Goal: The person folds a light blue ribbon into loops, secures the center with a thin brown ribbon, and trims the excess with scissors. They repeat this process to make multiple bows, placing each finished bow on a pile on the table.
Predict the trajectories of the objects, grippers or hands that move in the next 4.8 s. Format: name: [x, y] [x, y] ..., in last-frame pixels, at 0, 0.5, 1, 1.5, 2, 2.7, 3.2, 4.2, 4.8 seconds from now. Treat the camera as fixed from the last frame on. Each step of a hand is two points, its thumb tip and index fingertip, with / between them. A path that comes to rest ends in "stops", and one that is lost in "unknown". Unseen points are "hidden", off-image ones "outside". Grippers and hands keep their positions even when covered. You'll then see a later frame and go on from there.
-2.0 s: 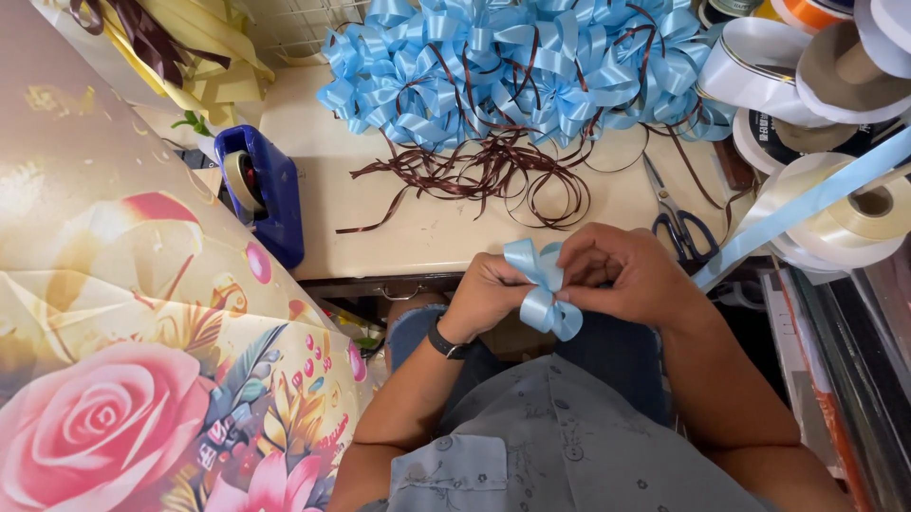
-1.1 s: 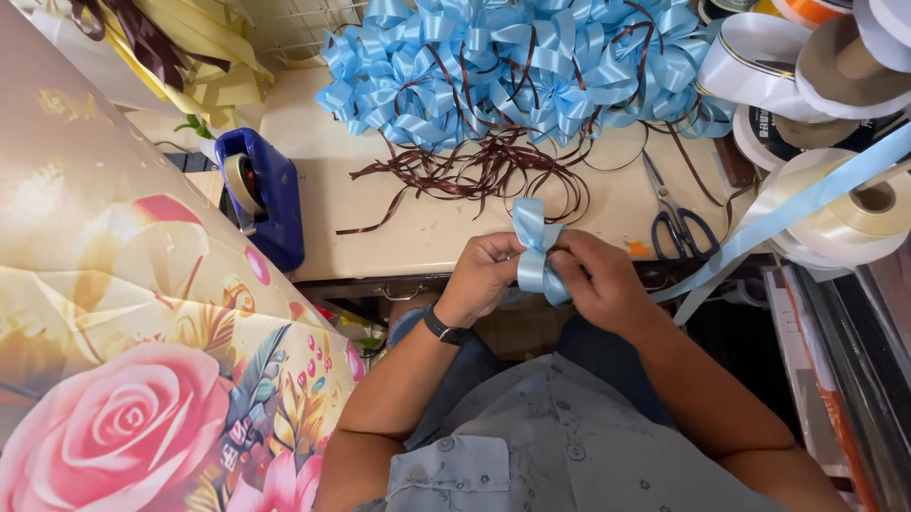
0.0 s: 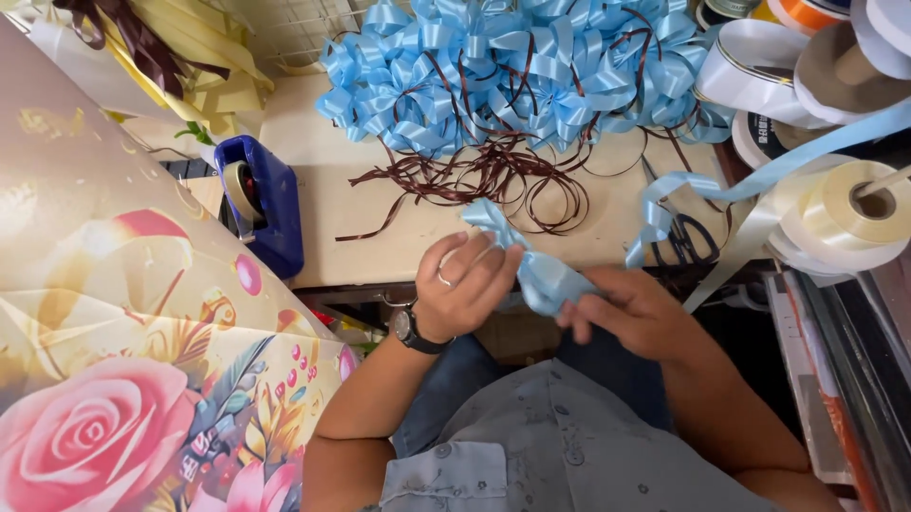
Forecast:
light blue ribbon bow: [524, 259] [556, 261] [535, 251] [552, 270] [525, 247] [525, 264] [545, 250] [548, 285] [547, 293]
left hand: [516, 249]/[519, 252] [556, 275]/[558, 249] [549, 262]/[548, 250] [554, 285]/[556, 273] [530, 254]/[528, 250] [524, 268]/[529, 262] [546, 264]/[545, 261] [555, 294]/[557, 279] [547, 299]/[549, 290]
right hand: [584, 303]/[562, 315] [590, 253]/[596, 236] [557, 261]/[549, 264] [554, 273]/[571, 273] [557, 287]/[564, 298] [579, 258]/[566, 244] [564, 253]/[570, 237] [558, 290]/[567, 275] [573, 278]/[545, 261]

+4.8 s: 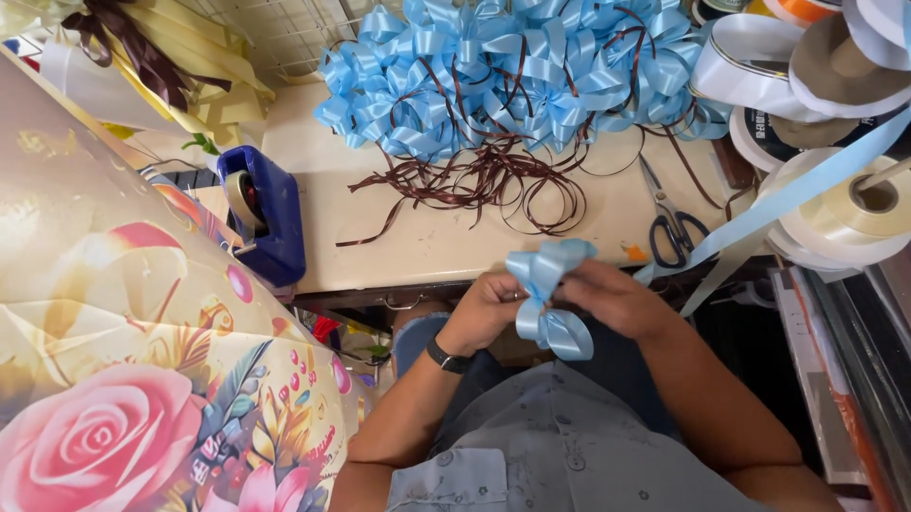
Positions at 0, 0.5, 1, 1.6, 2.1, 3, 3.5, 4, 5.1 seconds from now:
light blue ribbon bow: [547, 296] [509, 286] [485, 279] [545, 297] [545, 304] [471, 256] [536, 273] [539, 271] [527, 260]
left hand: [547, 303]/[549, 294] [500, 298]/[506, 294] [477, 288]/[478, 291] [527, 309]/[524, 305] [527, 312]/[523, 308] [461, 264]/[466, 250] [527, 287]/[529, 279] [536, 294]/[540, 281] [540, 284]/[533, 266]
right hand: [572, 281]/[543, 265] [897, 262]/[853, 263] unknown

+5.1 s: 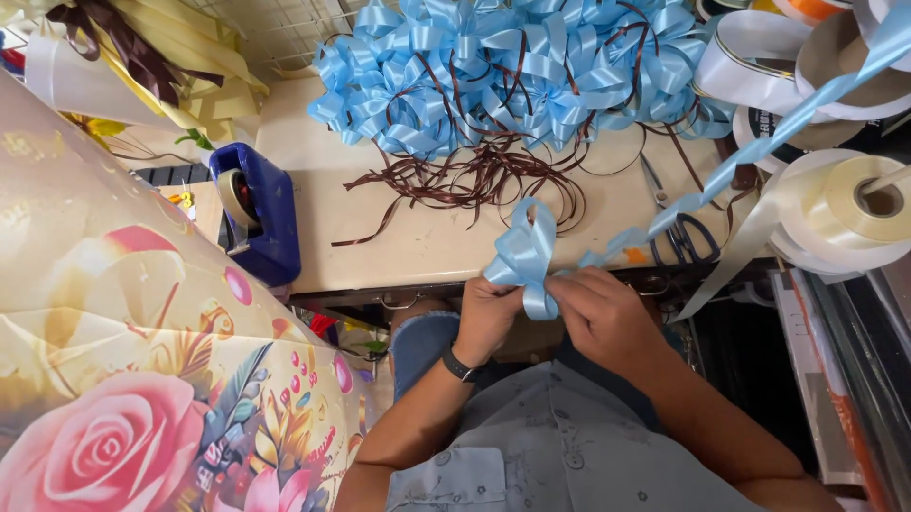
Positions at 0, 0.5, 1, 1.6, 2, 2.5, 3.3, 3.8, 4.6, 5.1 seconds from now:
light blue ribbon bow: [527, 262] [554, 297] [530, 289] [259, 339] [433, 261] [492, 270] [530, 273] [518, 264] [526, 273] [528, 280]
left hand: [539, 285]/[533, 267] [552, 306]/[554, 303] [524, 308]/[528, 288] [249, 348]/[260, 338] [439, 267]/[437, 264] [491, 276]/[492, 268] [526, 287]/[526, 278] [522, 276]/[516, 276] [531, 282]/[529, 274] [525, 290]/[527, 279]
right hand: [555, 288]/[543, 285] [572, 306]/[581, 324] [556, 302]/[570, 270] [728, 212]/[698, 200] [535, 338]/[510, 325] [542, 296]/[546, 302] [563, 263]/[558, 256] [533, 275]/[547, 272] [547, 285]/[550, 281] [527, 283]/[544, 284]

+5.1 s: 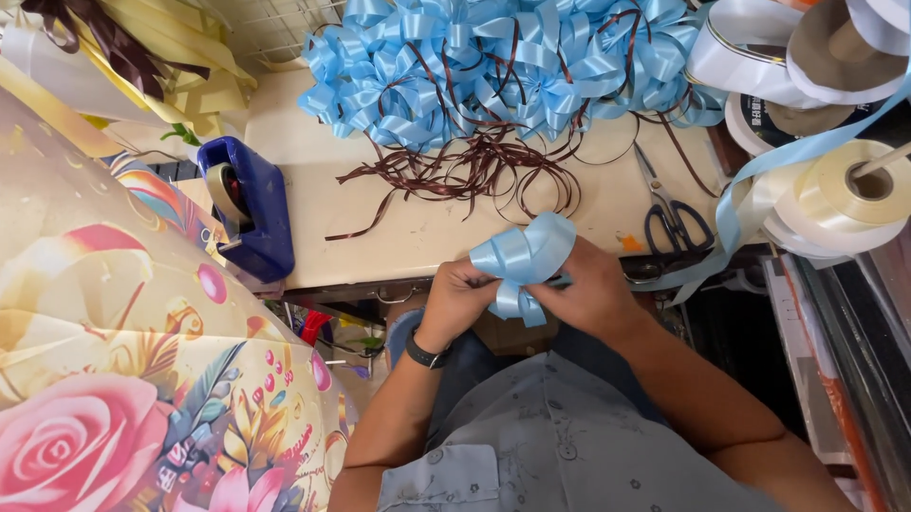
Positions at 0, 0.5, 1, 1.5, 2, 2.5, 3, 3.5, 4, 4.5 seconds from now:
light blue ribbon bow: [522, 266] [524, 262] [532, 278] [506, 282] [468, 254] [525, 258] [522, 253] [531, 260] [530, 270] [473, 271]
left hand: [520, 276]/[521, 265] [526, 272]/[527, 268] [525, 288]/[530, 286] [498, 286]/[500, 281] [457, 257]/[464, 255] [532, 267]/[528, 267] [529, 267]/[525, 268] [531, 274]/[527, 273] [541, 283]/[537, 275] [469, 279]/[469, 282]
right hand: [522, 269]/[539, 269] [549, 252]/[524, 239] [591, 269]/[568, 223] [676, 192]/[639, 169] [857, 161]/[842, 146] [539, 261]/[539, 255] [539, 268]/[545, 261] [543, 274]/[540, 282] [543, 278]/[565, 278] [576, 251]/[571, 283]

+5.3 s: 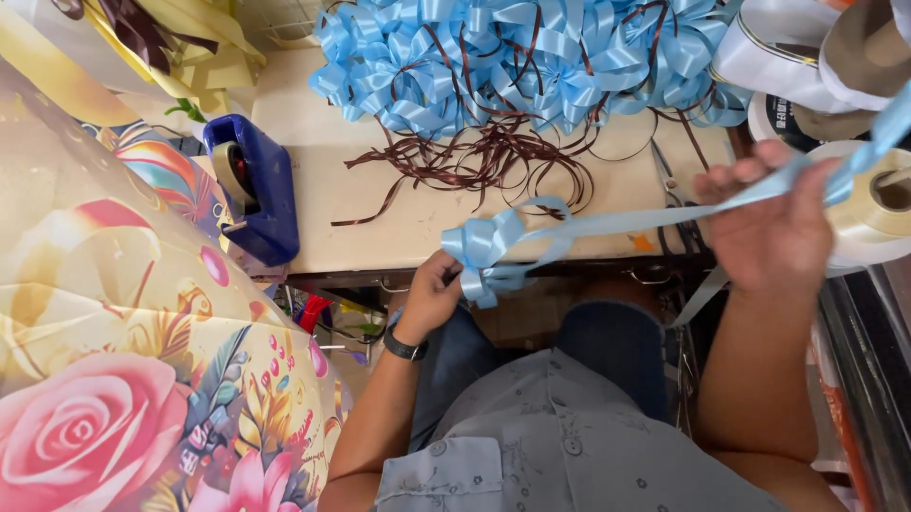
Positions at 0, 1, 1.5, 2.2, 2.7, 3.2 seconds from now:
light blue ribbon bow: [484, 256] [535, 260] [538, 258] [551, 284] [507, 261] [504, 253]
left hand: [470, 272]/[466, 273] [540, 280]/[536, 281] [538, 281]/[539, 273] [540, 293]/[544, 282] [499, 274]/[505, 263] [496, 266]/[501, 257]
right hand: [819, 162]/[758, 154] [533, 278]/[555, 289] [557, 280]/[556, 295] [590, 274]/[599, 266] [662, 216]/[682, 202] [675, 221]/[687, 204]

